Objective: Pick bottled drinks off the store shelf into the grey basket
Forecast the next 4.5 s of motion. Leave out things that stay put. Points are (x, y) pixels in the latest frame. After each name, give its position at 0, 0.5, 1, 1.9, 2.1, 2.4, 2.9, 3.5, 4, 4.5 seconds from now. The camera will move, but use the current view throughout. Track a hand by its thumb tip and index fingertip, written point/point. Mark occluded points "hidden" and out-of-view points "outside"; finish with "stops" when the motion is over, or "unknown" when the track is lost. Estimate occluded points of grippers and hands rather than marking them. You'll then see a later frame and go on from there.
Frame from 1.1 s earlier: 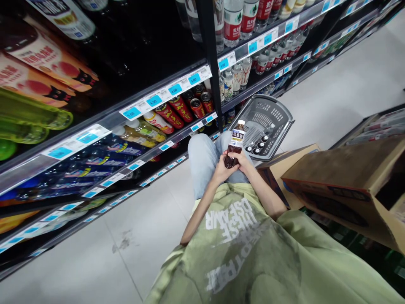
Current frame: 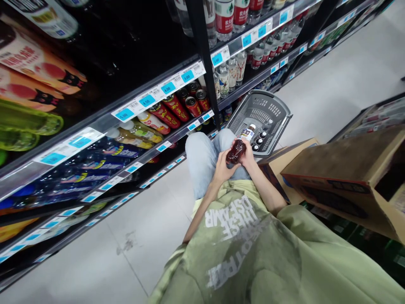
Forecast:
left hand: (238, 164)/(231, 149) (233, 162)/(227, 149) (234, 163)/(231, 150) (236, 162)/(235, 154) (236, 161)/(235, 153) (236, 162)/(234, 154) (237, 164)/(234, 155) (239, 164)/(228, 151) (236, 164)/(226, 154) (229, 158)/(226, 151)
right hand: (241, 138)/(238, 139) (230, 144)/(230, 142) (231, 147)/(232, 144) (231, 154)/(230, 142) (231, 153)/(230, 143) (231, 154)/(229, 144) (231, 155)/(229, 145) (230, 154)/(230, 148) (236, 144)/(234, 139) (255, 134)/(249, 135)

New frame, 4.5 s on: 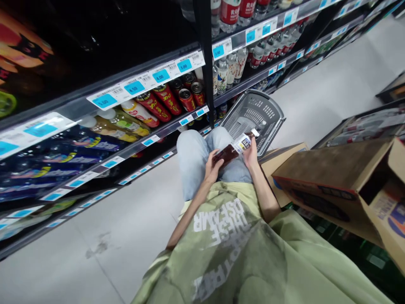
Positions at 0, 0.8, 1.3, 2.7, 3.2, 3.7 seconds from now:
dark tea bottle with white cap: (235, 149) (255, 133) (236, 142) hidden hidden hidden
left hand: (223, 158)/(220, 151) (225, 155)/(228, 156) (224, 154)/(225, 156) (218, 163)/(221, 162) outside outside
right hand: (252, 136)/(245, 136) (265, 128)/(268, 134) (233, 137)/(233, 136) (208, 138)/(209, 132) stops

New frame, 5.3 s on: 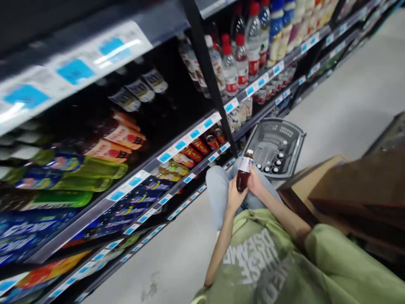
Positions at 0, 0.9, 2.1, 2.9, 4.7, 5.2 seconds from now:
dark tea bottle with white cap: (244, 171) (247, 177) (245, 177) (245, 178) (243, 183) (243, 183)
left hand: (247, 187)/(239, 174) (250, 189)/(247, 184) (252, 188)/(246, 181) (253, 188)/(246, 179) (253, 193)/(250, 188) (253, 192)/(246, 183)

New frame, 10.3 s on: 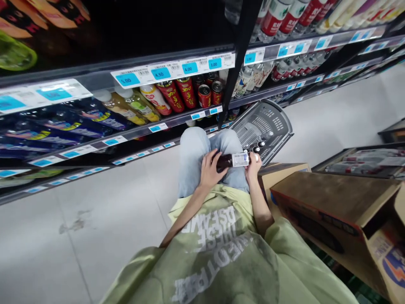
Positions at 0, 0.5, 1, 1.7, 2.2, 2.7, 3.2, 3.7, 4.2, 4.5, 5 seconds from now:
dark tea bottle with white cap: (236, 160) (255, 138) (236, 139) (239, 130) hidden hidden hidden (236, 138) stops
dark tea bottle with white cap: hidden hidden hidden hidden outside outside outside outside outside (180, 1) (208, 119)
left hand: (224, 167)/(221, 153) (220, 168)/(224, 163) (217, 165)/(223, 162) (218, 167)/(222, 164) (218, 174)/(222, 168) (217, 179)/(223, 175) (165, 115)/(173, 114) outside outside outside (222, 86)/(212, 98)
right hand: (250, 151)/(252, 159) (267, 140)/(268, 146) (234, 136)/(235, 136) (237, 127)/(238, 127) (218, 140)/(219, 134) (218, 138)/(221, 133) (218, 136)/(221, 133) (219, 135)/(220, 133) (220, 134)/(222, 132) (221, 134)/(223, 132) (224, 140)/(225, 136)

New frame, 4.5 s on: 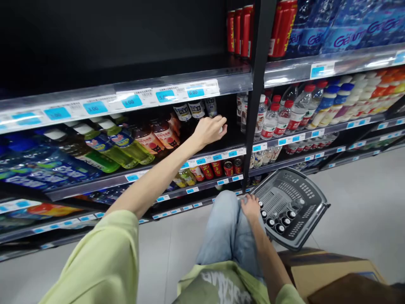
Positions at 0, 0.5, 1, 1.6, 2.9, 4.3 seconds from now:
dark tea bottle with white cap: (220, 129) (225, 189) (232, 214) (235, 213) stops
left hand: (225, 127)/(223, 127) (226, 177)/(219, 184) (232, 199)/(230, 195) (229, 196)/(229, 193) (228, 192)/(229, 192) (222, 191)/(222, 190)

